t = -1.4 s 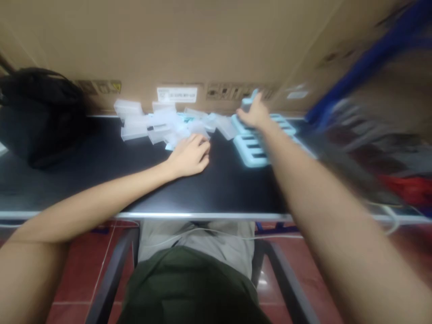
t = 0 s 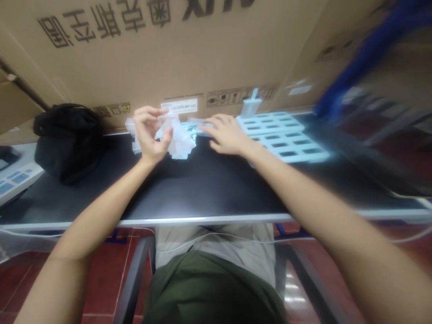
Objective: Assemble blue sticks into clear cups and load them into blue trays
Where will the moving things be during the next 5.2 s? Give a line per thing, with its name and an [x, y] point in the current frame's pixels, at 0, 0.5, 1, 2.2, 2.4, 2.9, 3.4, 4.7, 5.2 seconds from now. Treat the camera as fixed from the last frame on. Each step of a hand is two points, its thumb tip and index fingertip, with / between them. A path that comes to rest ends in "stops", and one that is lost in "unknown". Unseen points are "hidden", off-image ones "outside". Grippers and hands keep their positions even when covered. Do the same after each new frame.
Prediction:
clear plastic cup: [164, 129] [199, 167] [174, 138] [194, 151] [190, 148] [189, 144] [185, 149] [199, 148] [200, 152]
blue slotted lid: hidden hidden hidden hidden [202, 144] [216, 126] [188, 141] [198, 141] [199, 145]
blue popsicle stick: hidden hidden hidden hidden hidden [212, 136] [206, 129] [212, 123] [204, 130]
left hand: [170, 131]/[157, 118] [203, 161]/[206, 156] [189, 136]/[180, 132] [205, 159]/[199, 150] [202, 154]/[195, 147] [199, 150]/[192, 143] [190, 149]/[184, 134] [202, 156]/[196, 138] [205, 158]/[202, 139]
right hand: [211, 142]/[199, 129] [201, 147]/[197, 145] [210, 143]/[209, 145] [205, 145]/[201, 145] [201, 150]/[204, 148] [216, 131]/[210, 126] [188, 137]/[193, 138] [208, 135]/[209, 135] [197, 139]/[195, 133]

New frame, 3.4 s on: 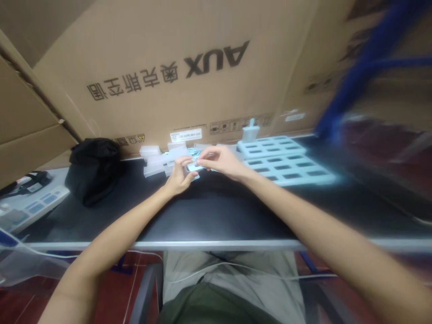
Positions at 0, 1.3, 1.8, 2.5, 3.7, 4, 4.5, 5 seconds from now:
clear plastic cup: [192, 173] [204, 172] [207, 176] [216, 164] [263, 136] hidden hidden hidden
blue slotted lid: [195, 167] [202, 165] [203, 168] [208, 155] [262, 128] hidden hidden hidden
blue popsicle stick: [209, 158] [214, 150] [206, 157] [205, 148] [267, 123] stops
left hand: [197, 173]/[191, 159] [208, 180]/[202, 164] [211, 181]/[208, 164] [210, 178]/[208, 162] [208, 179]/[205, 172] stops
right hand: [195, 164]/[199, 164] [213, 160]/[214, 161] [203, 164]/[201, 159] [208, 158]/[211, 154] [255, 142]/[275, 123] [251, 129]/[252, 125] [246, 134]/[247, 135] [242, 138]/[246, 133]

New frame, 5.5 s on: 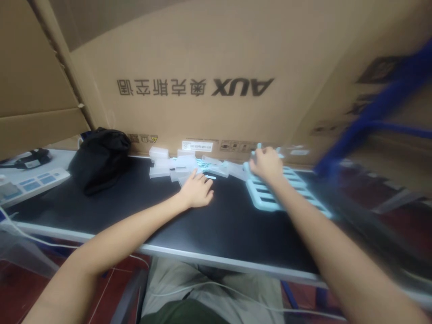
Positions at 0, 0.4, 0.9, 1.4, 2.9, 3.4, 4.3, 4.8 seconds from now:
clear plastic cup: [254, 159] hidden hidden hidden hidden [264, 159] stops
blue slotted lid: [255, 153] hidden hidden hidden hidden [266, 154] stops
blue popsicle stick: [259, 147] [263, 149] [267, 149] hidden [268, 150] stops
clear plastic cup: hidden hidden [234, 168] [234, 168] [242, 163] [237, 168] [234, 165] [239, 161]
left hand: [213, 191]/[209, 186] [213, 191]/[209, 186] [213, 190]/[209, 185] [212, 191]/[209, 184] [211, 191]/[210, 188] [217, 181]/[214, 181] [216, 180]/[215, 179] [212, 180]/[214, 182]
right hand: [252, 158]/[255, 153] [250, 161]/[254, 152] [247, 161]/[257, 150] [237, 160]/[243, 154] [235, 166]/[244, 164] [232, 173]/[237, 167] [231, 170]/[234, 163] [235, 165]/[239, 157]

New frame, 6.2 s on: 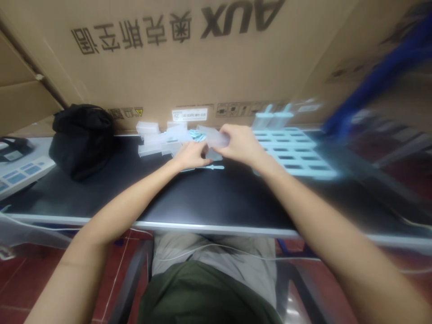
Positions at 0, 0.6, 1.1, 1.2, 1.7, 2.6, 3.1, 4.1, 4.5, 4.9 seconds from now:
clear plastic cup: [217, 140] [210, 137] [233, 123] [239, 119] [223, 143] [222, 143] [212, 162] [210, 164] [212, 166] [207, 144]
blue slotted lid: [188, 168] [188, 168] [188, 168] [188, 168] [188, 168] [203, 170] [204, 172] [211, 177] [211, 177] [190, 143]
clear plastic cup: [214, 154] [212, 154] [213, 135] [214, 127] hidden hidden hidden hidden hidden hidden
left hand: [211, 161]/[208, 152] [211, 161]/[205, 157] [207, 144]/[204, 139] [207, 137]/[202, 133] [211, 153]/[209, 142] [202, 174]/[205, 169] [202, 178]/[199, 162] [207, 180]/[207, 163] [207, 181]/[206, 168] [198, 150]/[191, 135]
right hand: [215, 147]/[219, 140] [207, 145]/[212, 137] [223, 129]/[229, 127] [229, 125]/[233, 124] [224, 150]/[222, 145] [221, 151]/[221, 139] [215, 165]/[206, 154] [212, 174]/[205, 163] [214, 175]/[206, 164] [218, 161]/[210, 145]

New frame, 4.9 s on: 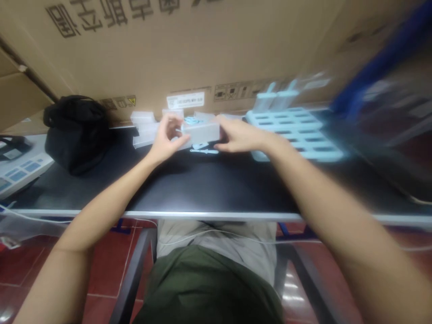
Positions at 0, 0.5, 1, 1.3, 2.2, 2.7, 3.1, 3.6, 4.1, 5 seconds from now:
clear plastic cup: [203, 131] [193, 145] [174, 122] [152, 113] [156, 123] [202, 140] [187, 141] [195, 150] [195, 138] [345, 82]
blue slotted lid: [184, 131] [192, 133] [173, 115] [144, 109] [171, 121] [196, 132] [189, 136] [199, 146] [198, 128] [355, 67]
blue popsicle stick: [205, 151] [205, 151] [205, 151] [210, 147] [221, 129] [229, 110] [247, 88] [205, 133] [199, 118] [380, 53]
clear plastic cup: hidden [215, 133] [231, 119] stops
left hand: [193, 138]/[185, 123] [196, 138]/[193, 133] [177, 122]/[168, 112] [155, 113]/[144, 109] [159, 121]/[158, 117] [206, 148]/[192, 112] [202, 143]/[188, 114] [202, 159]/[198, 129] [206, 150]/[190, 115] [207, 163]/[222, 153]
right hand: [215, 148]/[206, 132] [222, 138]/[216, 125] [211, 151]/[204, 146] [215, 150]/[209, 150] [218, 143]/[216, 130] [204, 152]/[206, 120] [237, 99]/[238, 110] [200, 142]/[201, 138] [192, 139]/[192, 122] [332, 71]/[383, 57]

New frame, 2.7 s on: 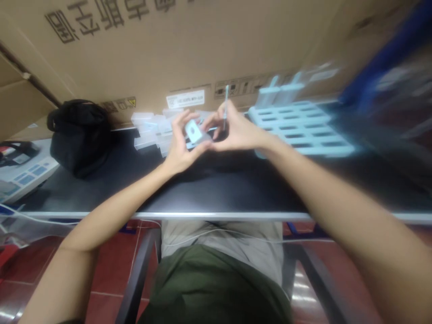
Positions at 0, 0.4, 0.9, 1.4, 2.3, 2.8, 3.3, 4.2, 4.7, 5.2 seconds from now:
clear plastic cup: [200, 140] [186, 141] [194, 150] [195, 137] [351, 71] [326, 83] [307, 92] [305, 91] [304, 90] hidden
blue slotted lid: [193, 131] [187, 136] [198, 145] [197, 127] [362, 54] [332, 70] [311, 80] stops
blue popsicle stick: [226, 107] [242, 83] [203, 132] [196, 117] [389, 38] [347, 57] [319, 69] stops
blue slotted lid: hidden hidden hidden hidden hidden hidden hidden hidden [220, 121] [223, 141]
left hand: [206, 147]/[190, 111] [202, 142]/[187, 113] [203, 158]/[197, 128] [206, 149]/[189, 114] [208, 162]/[223, 151] [208, 163]/[218, 160] [208, 163]/[215, 162] [196, 151]/[194, 149] [199, 153]/[197, 151] [199, 154]/[197, 152]
right hand: [203, 151]/[205, 119] [235, 95]/[237, 107] [199, 141]/[200, 136] [191, 138]/[191, 121] [337, 61]/[393, 42] unknown

